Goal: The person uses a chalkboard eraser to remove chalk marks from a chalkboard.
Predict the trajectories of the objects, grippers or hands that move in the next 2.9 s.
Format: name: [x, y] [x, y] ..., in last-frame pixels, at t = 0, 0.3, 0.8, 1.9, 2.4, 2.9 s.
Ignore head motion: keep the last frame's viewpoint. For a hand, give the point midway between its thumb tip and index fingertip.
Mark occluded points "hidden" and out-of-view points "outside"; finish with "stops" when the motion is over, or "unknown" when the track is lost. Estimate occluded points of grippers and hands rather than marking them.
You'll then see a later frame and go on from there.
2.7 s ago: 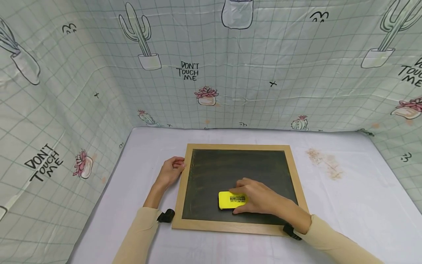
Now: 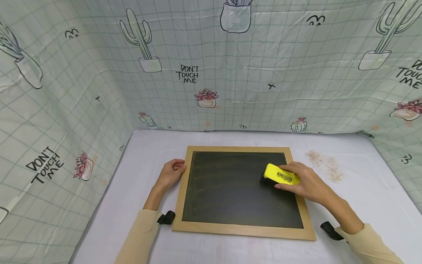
yellow chalkboard eraser: [281, 176] [287, 170] [298, 162] [322, 158] [326, 161] [326, 164]
right hand: [278, 177] [284, 171] [295, 163] [319, 156] [323, 159] [323, 163]

